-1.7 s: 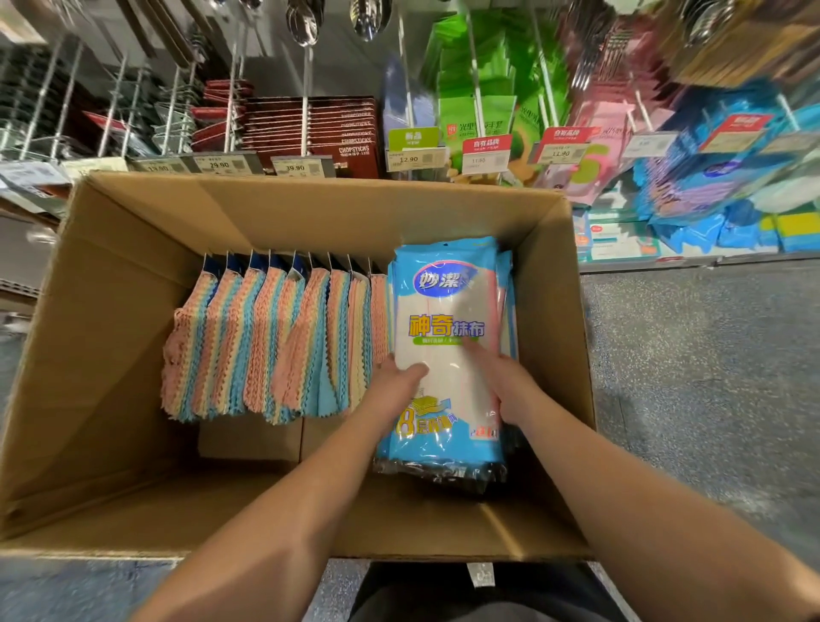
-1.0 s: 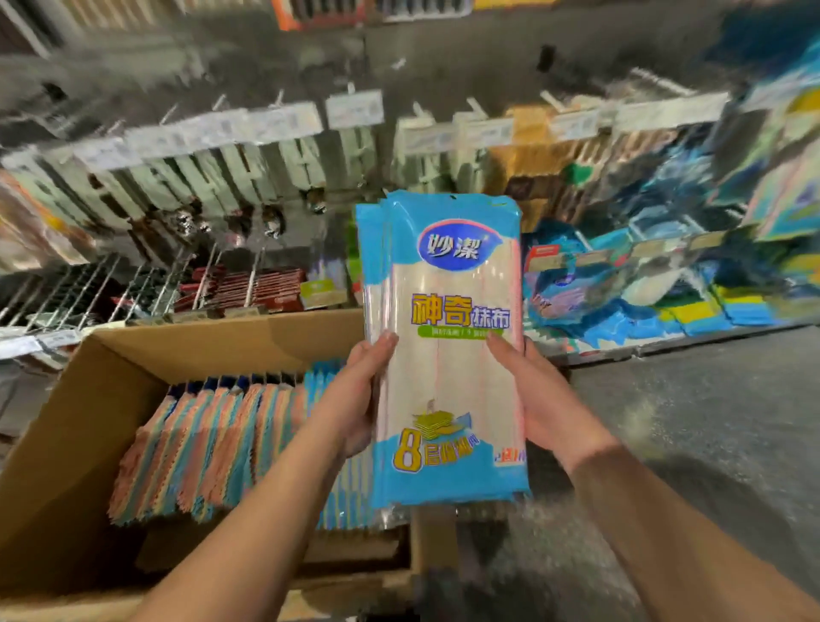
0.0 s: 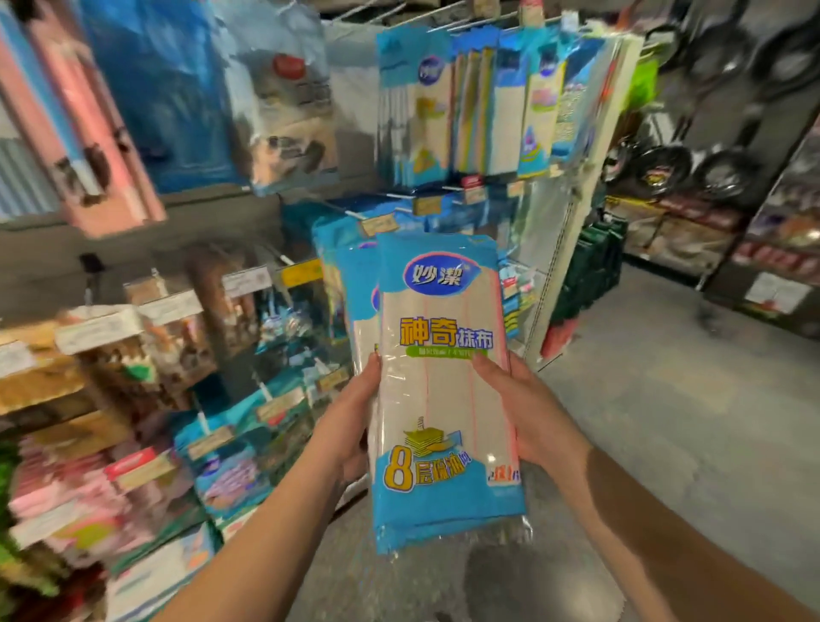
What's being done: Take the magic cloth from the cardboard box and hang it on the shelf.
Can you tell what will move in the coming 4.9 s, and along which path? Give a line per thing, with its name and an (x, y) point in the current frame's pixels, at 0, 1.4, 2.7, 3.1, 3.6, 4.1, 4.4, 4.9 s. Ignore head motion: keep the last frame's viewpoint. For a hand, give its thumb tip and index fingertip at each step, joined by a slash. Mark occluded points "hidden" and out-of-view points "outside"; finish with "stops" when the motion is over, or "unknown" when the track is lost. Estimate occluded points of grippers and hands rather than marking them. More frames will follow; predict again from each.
blue and white magic cloth pack: (443, 387) (510, 113) (487, 91) (459, 96) (436, 97) (461, 38) stops
blue and white magic cloth pack: (363, 321) (451, 109) (427, 96) (421, 146) (420, 166) (432, 154) (447, 145) (468, 134)
left hand: (383, 357)/(410, 361) (471, 118)/(467, 127) (449, 95)/(434, 114) (414, 127)/(408, 136) (408, 145)/(405, 154) (428, 141)/(416, 151) (438, 139)/(429, 151) (456, 128)/(445, 147)
right hand: (470, 356)/(466, 345) (497, 55)/(496, 33) (475, 104)/(482, 79) (451, 111)/(462, 85) (429, 116)/(442, 88) (451, 82)/(450, 86) (462, 81)/(467, 72) (472, 65)/(479, 44)

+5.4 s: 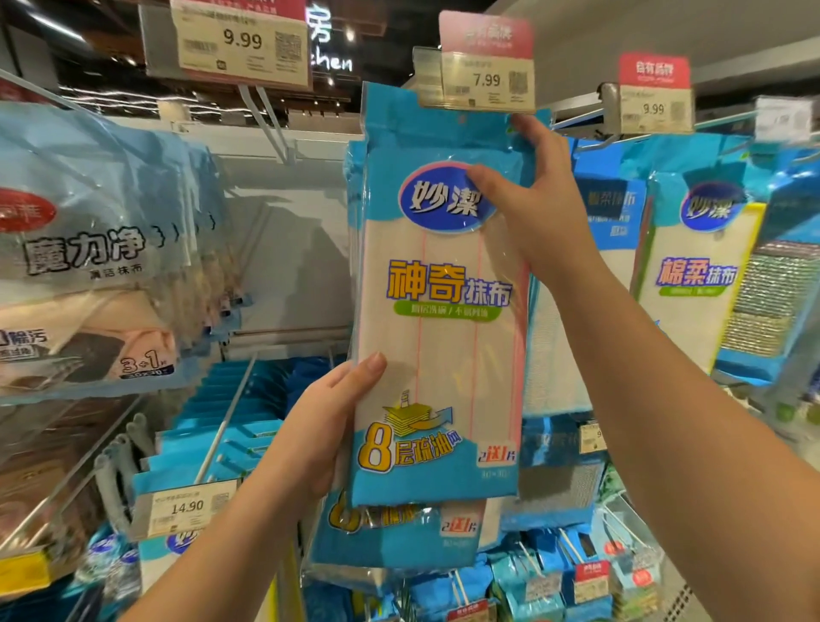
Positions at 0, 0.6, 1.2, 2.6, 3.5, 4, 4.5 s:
blue and white magic cloth pack: (442, 298) (433, 294) (417, 270) (425, 245) (425, 245) hidden hidden
blue and white magic cloth pack: (397, 526) (411, 508) (343, 384) (333, 379) (445, 293) (436, 301) (411, 280)
left hand: (392, 362)/(396, 373) (381, 346)/(390, 353) (352, 332)/(359, 338) (315, 373)/(326, 366) (401, 363)/(402, 342) (388, 355)/(393, 340) (381, 314)/(372, 318)
right hand: (470, 165)/(508, 120) (454, 184)/(497, 143) (409, 291)/(456, 253) (419, 225)/(431, 227) (498, 165)/(518, 128) (472, 168)/(488, 140) (422, 322)/(460, 269)

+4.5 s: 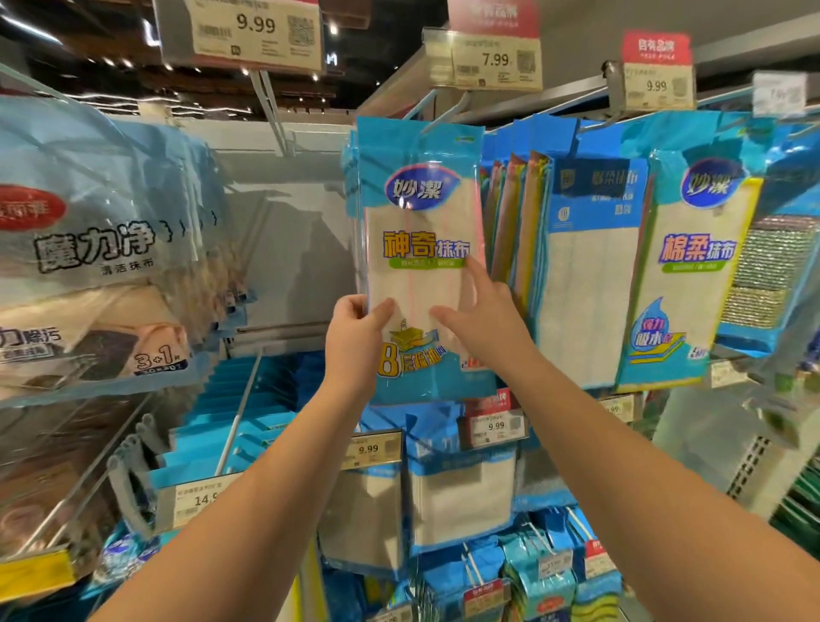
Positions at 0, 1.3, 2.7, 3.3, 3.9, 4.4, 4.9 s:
blue and white magic cloth pack: (425, 263) (411, 243) stops
left hand: (392, 300)/(383, 305) outside unknown
right hand: (433, 307)/(468, 254) outside/(395, 602) unknown

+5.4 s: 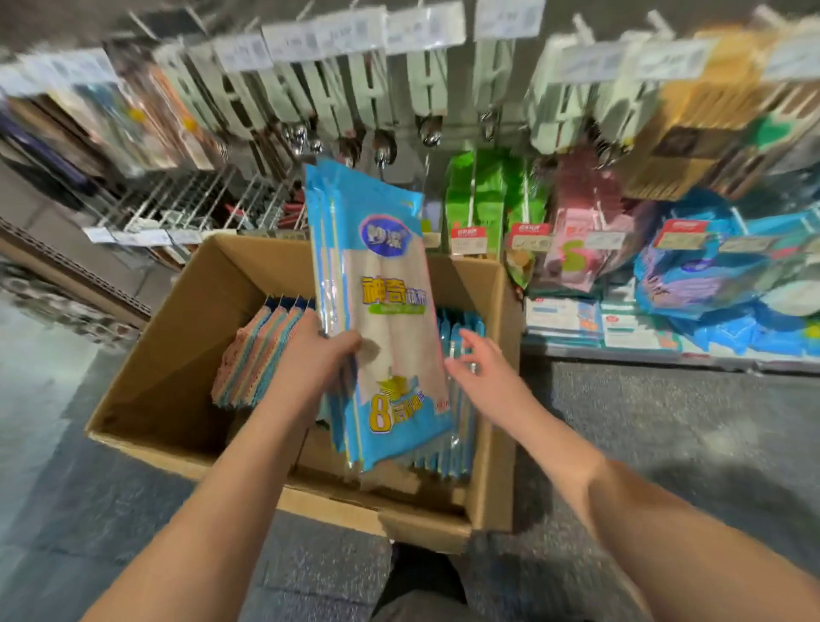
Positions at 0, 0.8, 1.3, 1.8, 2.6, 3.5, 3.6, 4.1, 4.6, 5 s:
blue and white magic cloth pack: (388, 318) outside outside outside outside hidden hidden hidden hidden outside
blue and white magic cloth pack: (333, 308) outside outside outside hidden hidden hidden hidden outside outside
blue and white magic cloth pack: (319, 301) hidden hidden hidden hidden hidden hidden hidden hidden outside
left hand: (362, 342)/(359, 329) outside outside outside unknown
right hand: (445, 356)/(459, 327) outside outside unknown

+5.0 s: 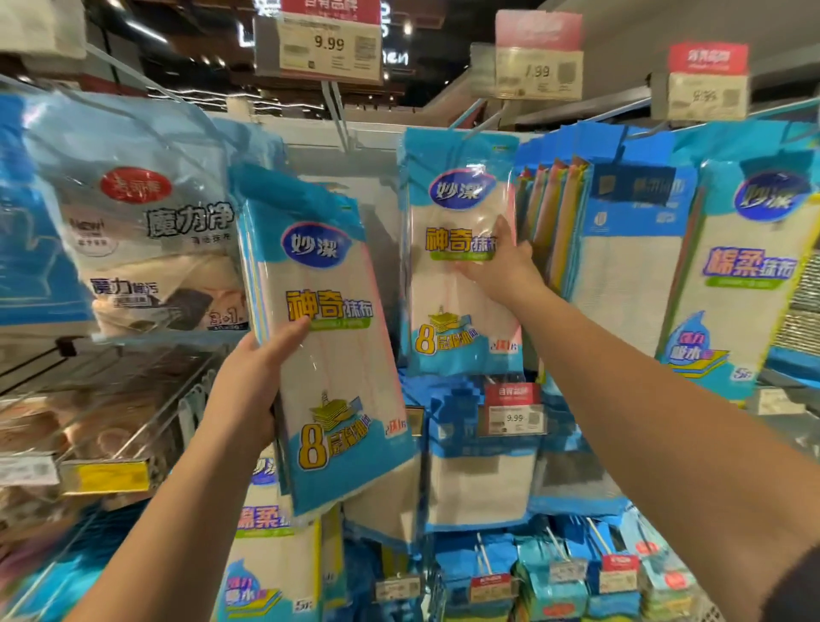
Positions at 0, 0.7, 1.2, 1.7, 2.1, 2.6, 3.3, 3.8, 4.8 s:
blue and white magic cloth pack: (327, 340) (380, 356) (439, 352) (469, 329) (486, 288) (495, 279) (474, 253) (459, 248) hidden
blue and white magic cloth pack: (252, 308) hidden hidden hidden (398, 451) (456, 483) (401, 340) (348, 336) (472, 304)
left hand: (306, 322)/(309, 316) (346, 358)/(355, 346) (410, 350)/(400, 347) (430, 325)/(428, 321) (433, 325)/(434, 320) (443, 342)/(433, 343) (413, 306)/(412, 309) (328, 345)/(329, 340) (449, 329)/(442, 321)
right hand: (453, 256)/(503, 213) (462, 216)/(473, 223) (528, 203)/(514, 197) (521, 190)/(530, 162) (521, 159)/(558, 118) (516, 156)/(545, 125) (478, 266)/(516, 234) (457, 278)/(501, 241) (509, 179)/(531, 141)

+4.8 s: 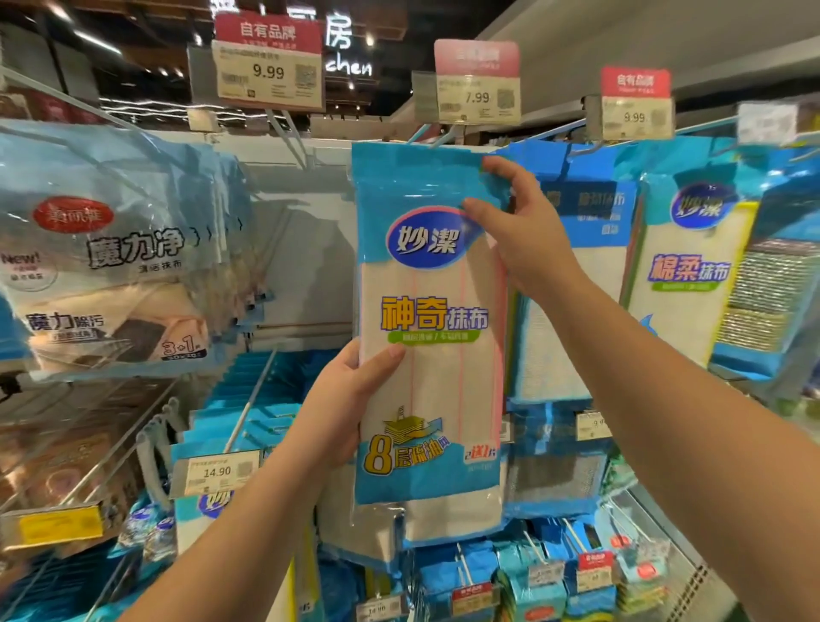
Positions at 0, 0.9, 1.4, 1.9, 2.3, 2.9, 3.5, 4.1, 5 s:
blue and white magic cloth pack: (429, 323) (448, 300) (431, 276) (420, 263) (420, 257) (409, 269) hidden hidden hidden
left hand: (408, 349)/(403, 340) (410, 343)/(401, 330) (403, 313)/(398, 310) (394, 299)/(375, 303) (394, 299)/(380, 303) (314, 393)/(307, 390) unknown
right hand: (459, 198)/(478, 161) (478, 163)/(497, 136) (447, 313)/(476, 272) (425, 310)/(455, 267) (432, 305)/(458, 258) (386, 414)/(394, 386) outside unknown

